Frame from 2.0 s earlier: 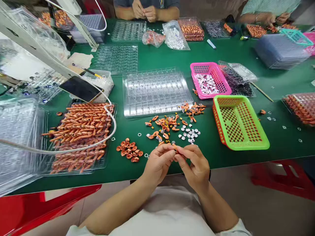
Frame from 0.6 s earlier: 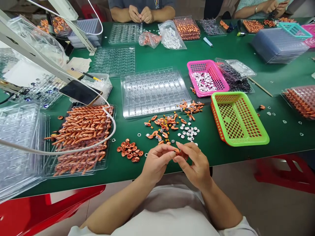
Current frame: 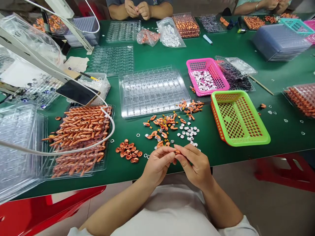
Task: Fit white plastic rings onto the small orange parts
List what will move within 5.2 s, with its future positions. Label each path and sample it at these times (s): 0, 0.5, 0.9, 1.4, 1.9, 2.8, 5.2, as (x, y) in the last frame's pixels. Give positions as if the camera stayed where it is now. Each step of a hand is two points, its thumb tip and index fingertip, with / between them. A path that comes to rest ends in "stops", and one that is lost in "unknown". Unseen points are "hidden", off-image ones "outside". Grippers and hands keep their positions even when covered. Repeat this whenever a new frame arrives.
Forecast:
small orange part with cap: (177, 152) (176, 153) (176, 154) (176, 155) (177, 155) (179, 159) hidden
left hand: (175, 153)/(174, 152) (174, 154)/(173, 154) (175, 155)/(173, 153) (174, 155)/(172, 154) (174, 156)/(175, 154) (181, 164)/(177, 155) (88, 143)/(92, 141)
right hand: (180, 156)/(174, 146) (179, 159)/(173, 147) (178, 160)/(173, 146) (177, 159)/(172, 147) (180, 159)/(174, 151) (182, 164)/(176, 156) unknown

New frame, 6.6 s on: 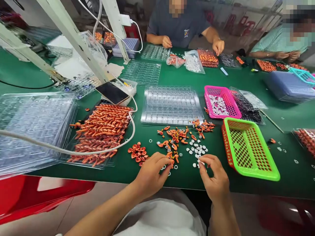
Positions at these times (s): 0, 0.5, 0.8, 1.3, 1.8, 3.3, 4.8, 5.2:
small orange part with yellow tip: hidden (177, 156) (188, 163) (187, 175) stops
left hand: (170, 165)/(173, 164) (172, 161)/(177, 159) (178, 161)/(181, 157) (185, 167)/(183, 163) (186, 169)/(189, 170) (184, 169)/(187, 173) stops
right hand: (200, 164)/(197, 161) (182, 159)/(178, 158) (191, 166)/(189, 163) (195, 178)/(191, 174) (188, 173)/(188, 174) (189, 168)/(187, 172) stops

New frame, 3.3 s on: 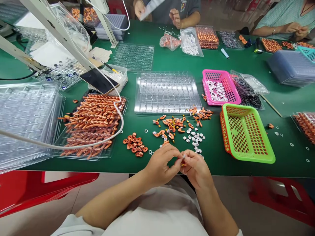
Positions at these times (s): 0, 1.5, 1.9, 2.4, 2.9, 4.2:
small orange part with yellow tip: (183, 160) (182, 162) (182, 162) (182, 161) (181, 163) (204, 179)
left hand: (180, 158)/(183, 161) (180, 158)/(183, 161) (180, 157)/(182, 161) (180, 157)/(183, 161) (179, 158)/(182, 162) (185, 144)/(186, 144)
right hand: (185, 156)/(183, 160) (184, 157)/(183, 161) (184, 157)/(182, 160) (184, 157)/(183, 160) (184, 158)/(182, 162) (205, 172)/(205, 176)

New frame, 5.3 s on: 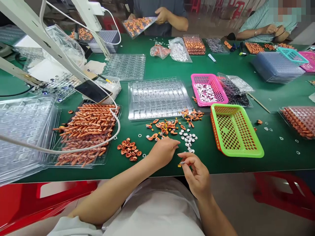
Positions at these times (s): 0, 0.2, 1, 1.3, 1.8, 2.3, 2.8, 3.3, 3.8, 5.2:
small orange part with yellow tip: (182, 165) (184, 163) (181, 162) (180, 159) (180, 158) (176, 168) (174, 169) (175, 169) (175, 167) (174, 162)
small dark grey disc: hidden hidden hidden hidden (176, 147) (172, 153) (168, 153) (167, 153) (166, 159) (173, 161)
left hand: (176, 147)/(181, 145) (176, 147)/(181, 143) (176, 148)/(181, 143) (175, 149)/(181, 144) (172, 149)/(177, 145) (173, 155)/(171, 150) (169, 156)/(167, 153) (168, 157)/(168, 151) (169, 163)/(170, 158) (175, 166)/(178, 160)
right hand: (185, 164)/(184, 168) (187, 163)/(186, 167) (184, 160)/(183, 165) (182, 158)/(182, 163) (182, 157)/(181, 162) (180, 168)/(178, 171) (177, 167)/(177, 172) (177, 165)/(178, 170) (177, 164)/(177, 168) (175, 160)/(178, 167)

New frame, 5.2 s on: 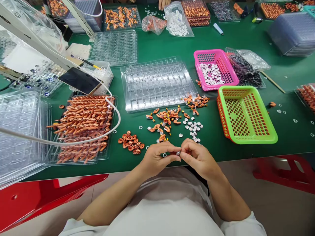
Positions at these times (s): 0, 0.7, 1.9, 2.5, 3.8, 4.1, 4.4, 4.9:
left hand: (181, 158)/(183, 152) (180, 161)/(185, 155) (178, 156)/(180, 153) (178, 158)/(181, 156) (177, 154)/(178, 156) (177, 153)/(177, 155) (177, 153)/(176, 152) (179, 154)/(177, 150)
right hand: (181, 152)/(184, 159) (179, 155)/(185, 160) (182, 153)/(182, 158) (182, 155)/(183, 159) (183, 157)/(182, 156) (181, 158)/(180, 156) (182, 160)/(177, 152) (184, 158)/(179, 155)

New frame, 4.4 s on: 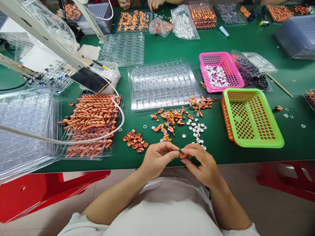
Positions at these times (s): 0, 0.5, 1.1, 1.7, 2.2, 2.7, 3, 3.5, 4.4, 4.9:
small orange part with yellow tip: (183, 155) (182, 156) (181, 157) (176, 154) (183, 155) (183, 157) (181, 158) (181, 157) (186, 152) (185, 153)
round orange cap: hidden hidden hidden hidden hidden (138, 138) (149, 140) (174, 145) (180, 149) (179, 149)
left hand: (181, 152)/(179, 152) (182, 153)/(181, 150) (180, 157)/(177, 153) (174, 155)/(175, 154) (151, 144)/(154, 140) (137, 134)/(139, 136) (154, 137)/(154, 135) (179, 148)/(182, 142) (181, 153)/(182, 147) (179, 152)/(182, 147)
right hand: (185, 160)/(181, 152) (187, 159)/(182, 155) (178, 161)/(178, 154) (178, 156)/(177, 155) (184, 154)/(184, 158) (185, 156)/(186, 160) (183, 158)/(183, 161) (185, 159)/(183, 160) (188, 149)/(189, 152) (187, 150)/(188, 154)

